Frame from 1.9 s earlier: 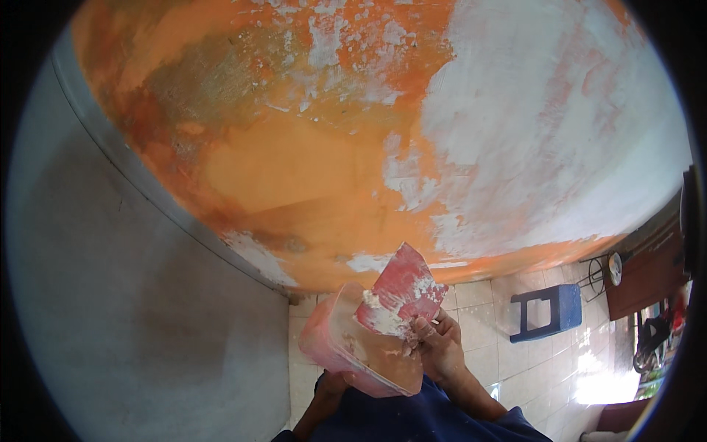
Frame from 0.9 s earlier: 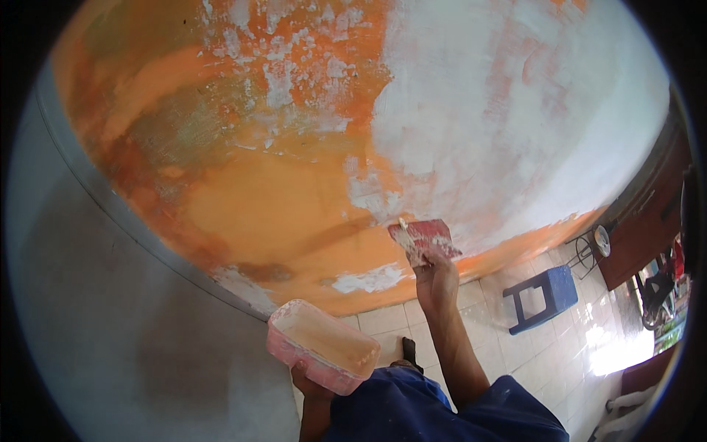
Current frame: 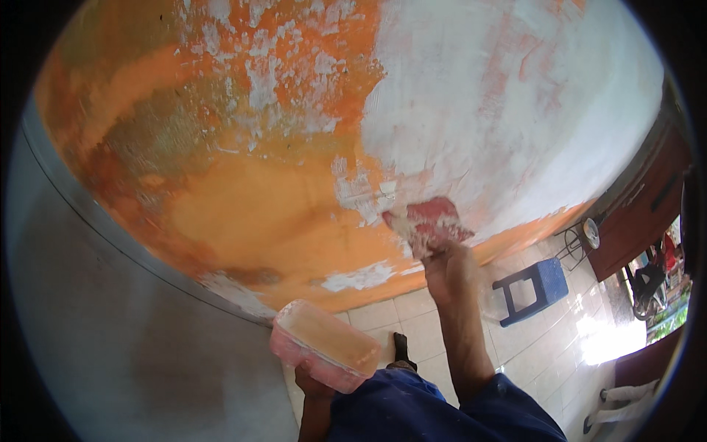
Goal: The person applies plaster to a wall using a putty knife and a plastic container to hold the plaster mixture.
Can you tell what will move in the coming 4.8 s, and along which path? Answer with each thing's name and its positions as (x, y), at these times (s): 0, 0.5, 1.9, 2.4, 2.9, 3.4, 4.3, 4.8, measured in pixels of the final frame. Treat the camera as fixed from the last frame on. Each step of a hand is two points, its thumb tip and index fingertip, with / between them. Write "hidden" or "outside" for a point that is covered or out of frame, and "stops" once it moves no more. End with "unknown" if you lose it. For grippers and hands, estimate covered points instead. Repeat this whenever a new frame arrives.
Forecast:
red plastic putty scraper: (428, 225) (416, 171) (360, 197) (362, 188) (376, 203) (382, 248) (386, 185) (392, 207)
pink plastic plaster container: (325, 346) hidden (292, 350) (292, 358) (280, 360) (280, 357) stops
right hand: (433, 233)/(428, 226) (419, 173)/(413, 167) (370, 226)/(361, 206) (375, 229)/(364, 211) (386, 235)/(378, 217) (390, 266)/(385, 254) (394, 217)/(386, 200) (396, 234)/(391, 223)

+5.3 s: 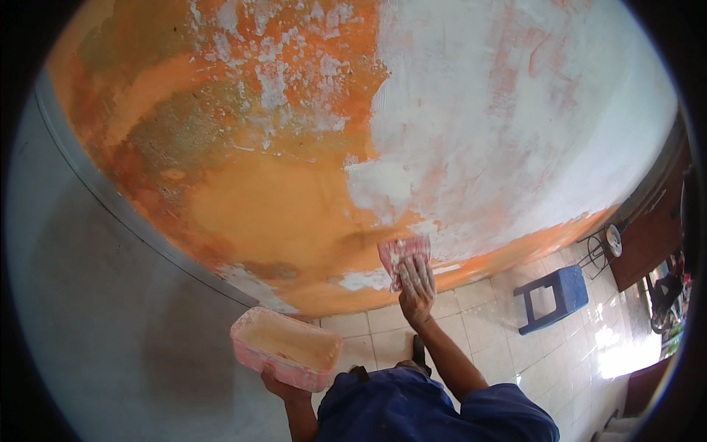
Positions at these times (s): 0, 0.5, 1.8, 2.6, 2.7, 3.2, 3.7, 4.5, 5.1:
red plastic putty scraper: (404, 256) (385, 237) (412, 253) (420, 217) (412, 175) (410, 256) (423, 255) (406, 262) (409, 213)
pink plastic plaster container: (286, 349) (290, 345) (292, 342) (301, 342) (304, 339) (302, 345) (307, 334) (313, 339) (308, 334)
left hand: (262, 366)/(268, 334) (268, 362)/(273, 330) (272, 359)/(278, 327) (281, 359)/(285, 328) (284, 356)/(288, 324) (282, 360)/(287, 332) (286, 352)/(291, 321) (293, 354)/(297, 326) (289, 352)/(292, 327)
right hand: (406, 274)/(401, 264) (390, 262)/(380, 245) (417, 268)/(410, 259) (423, 244)/(415, 234) (420, 210)/(410, 195) (420, 275)/(410, 266) (429, 271)/(422, 261) (407, 261)/(402, 256) (421, 213)/(413, 209)

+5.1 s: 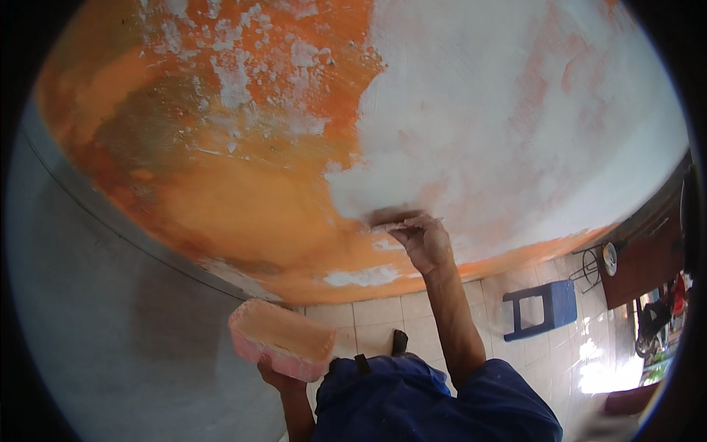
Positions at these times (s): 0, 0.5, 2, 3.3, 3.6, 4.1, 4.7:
red plastic putty scraper: (398, 223) (390, 273) (404, 290) (406, 222) (426, 242) (394, 293) (362, 245)
pink plastic plaster container: (282, 339) (289, 341) (294, 344) (296, 343) (303, 350) (304, 349) (283, 356)
left hand: (261, 358)/(266, 329) (265, 356)/(273, 327) (266, 359)/(277, 331) (267, 358)/(278, 331) (271, 361)/(283, 335) (273, 363)/(283, 340) (259, 373)/(266, 345)
right hand: (411, 223)/(402, 219) (385, 274)/(379, 268) (412, 315)/(404, 294) (422, 212)/(409, 205) (434, 266)/(426, 248) (403, 303)/(398, 293) (372, 236)/(367, 232)

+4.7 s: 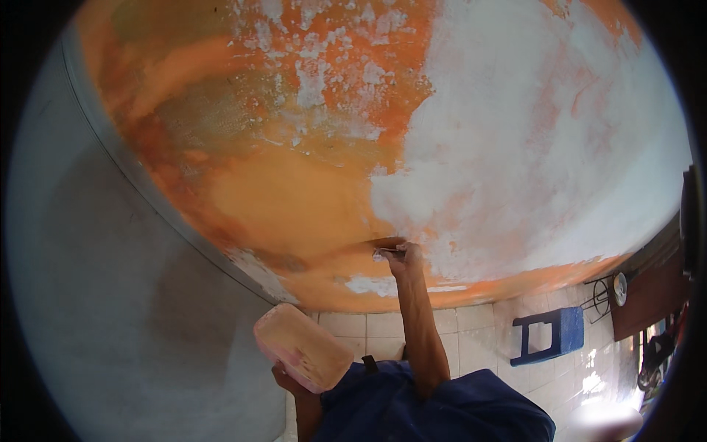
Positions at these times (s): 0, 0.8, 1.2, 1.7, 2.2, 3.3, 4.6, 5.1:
red plastic putty scraper: (389, 251) (385, 301) (378, 314) (378, 340) (387, 359) (425, 332) (376, 346) (369, 354)
pink plastic plaster container: (303, 348) (299, 343) (319, 339) (322, 344) (323, 355) (316, 349) (335, 362) (314, 349)
left hand: (276, 361)/(287, 337) (271, 347)/(284, 332) (286, 338)/(306, 321) (280, 339)/(304, 316) (285, 350)/(305, 326) (291, 347)/(299, 332) (303, 385)/(313, 365) (272, 350)/(290, 323)
right hand: (399, 244)/(394, 239) (397, 325)/(389, 304) (381, 334)/(375, 326) (365, 352)/(363, 333) (380, 359)/(377, 348) (449, 345)/(442, 335) (394, 358)/(403, 346) (386, 362)/(398, 342)

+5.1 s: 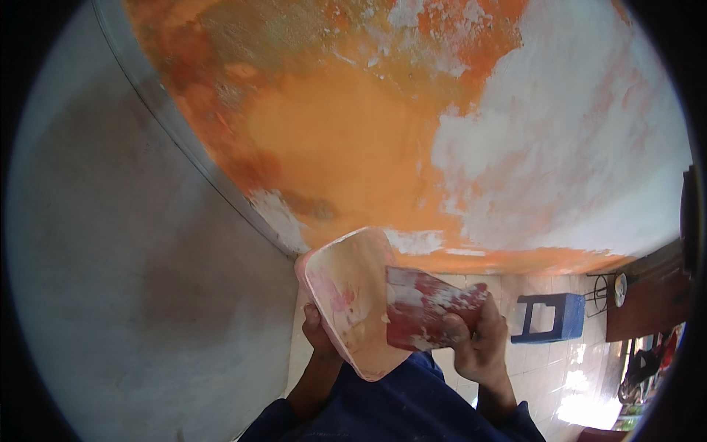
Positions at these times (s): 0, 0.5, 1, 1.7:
red plastic putty scraper: (429, 308) (382, 315) (378, 321) (415, 301)
left hand: (307, 304)/(329, 273) (306, 319)/(340, 284) (307, 313)/(345, 291) (321, 296)/(350, 282)
right hand: (449, 318)/(460, 296) (401, 331)/(414, 309) (395, 329)/(407, 309) (438, 304)/(430, 294)

